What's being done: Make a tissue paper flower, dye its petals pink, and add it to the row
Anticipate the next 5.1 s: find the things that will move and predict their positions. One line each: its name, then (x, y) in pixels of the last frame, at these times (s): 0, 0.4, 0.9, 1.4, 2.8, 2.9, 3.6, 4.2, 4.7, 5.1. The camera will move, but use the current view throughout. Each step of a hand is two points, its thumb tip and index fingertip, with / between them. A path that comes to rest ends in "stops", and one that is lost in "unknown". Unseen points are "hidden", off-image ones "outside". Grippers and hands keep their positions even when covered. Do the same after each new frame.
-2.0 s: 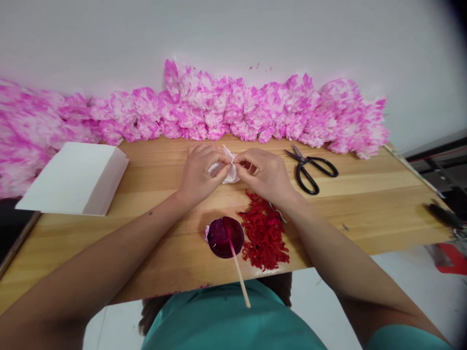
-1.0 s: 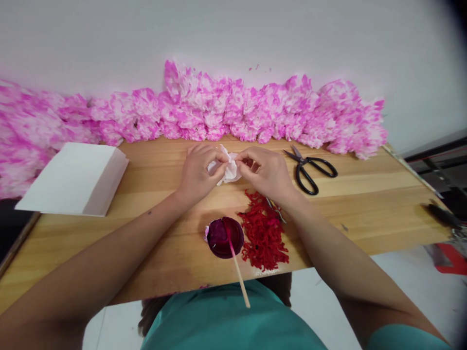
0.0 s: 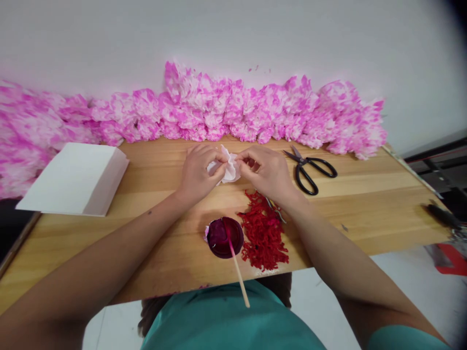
right hand: (238, 162)/(235, 165) (236, 166)/(233, 168) (236, 167)/(234, 170) (236, 165)/(234, 168) (239, 162)/(234, 163) (240, 161)/(234, 163) (238, 158)/(237, 161) (239, 157)/(236, 161) (249, 254)/(245, 261) unknown

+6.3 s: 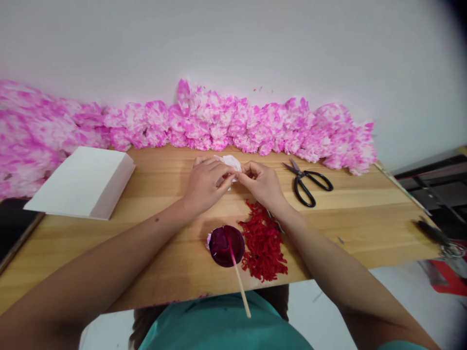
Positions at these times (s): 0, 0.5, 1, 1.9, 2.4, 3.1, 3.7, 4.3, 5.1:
right hand: (234, 172)/(240, 179) (240, 171)/(235, 179) (238, 177)/(229, 175) (237, 177)/(231, 177) (238, 177)/(233, 178) (238, 177)/(233, 176) (239, 178)/(235, 179) stops

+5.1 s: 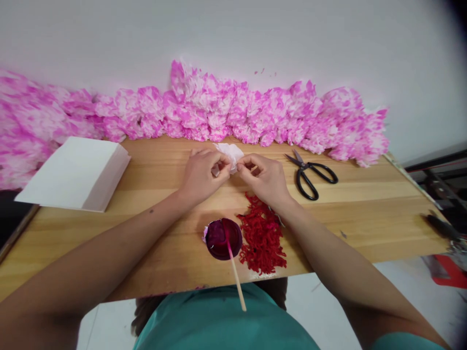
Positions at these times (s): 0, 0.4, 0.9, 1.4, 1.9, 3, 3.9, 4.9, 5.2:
white tissue paper flower: (231, 157) (231, 156) (231, 160) (230, 158) (230, 161) (233, 162) (235, 167) (234, 171) (234, 171)
right hand: (239, 167)/(236, 170) (237, 168)/(234, 170) (242, 164)/(239, 166) (236, 163)/(233, 163) (239, 159)/(235, 162) (243, 157)/(240, 149) (245, 153)/(239, 158) (237, 163)/(229, 162) (237, 163)/(229, 157)

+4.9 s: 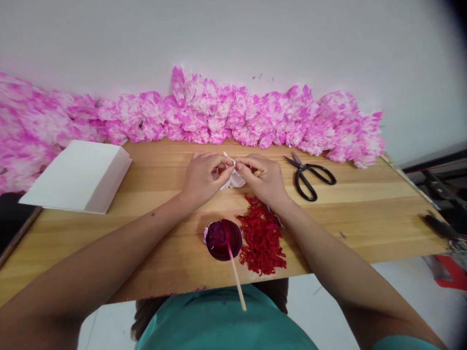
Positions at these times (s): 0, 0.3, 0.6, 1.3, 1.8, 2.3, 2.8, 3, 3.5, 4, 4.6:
left hand: (230, 167)/(231, 167) (227, 167)/(230, 168) (228, 167)/(230, 167) (229, 167)/(230, 168) (230, 165)/(231, 168) (229, 166)/(228, 173) (228, 167)/(229, 172) (226, 165)/(228, 170) (229, 168)/(227, 176) (229, 166)/(227, 173) (227, 166)/(230, 170)

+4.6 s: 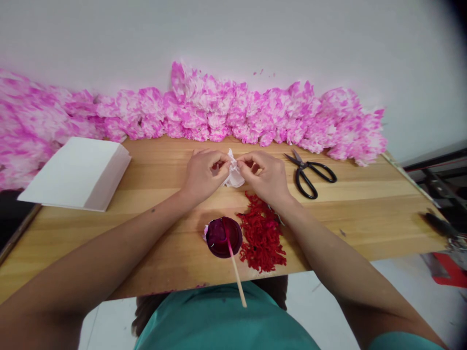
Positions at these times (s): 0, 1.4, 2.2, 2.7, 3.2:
white tissue paper flower: (233, 170) (234, 170) (237, 155) (230, 158) (229, 159)
left hand: (227, 163)/(230, 168) (228, 164)/(230, 165) (218, 147)/(215, 157) (222, 157)/(221, 145) (219, 153)/(217, 142)

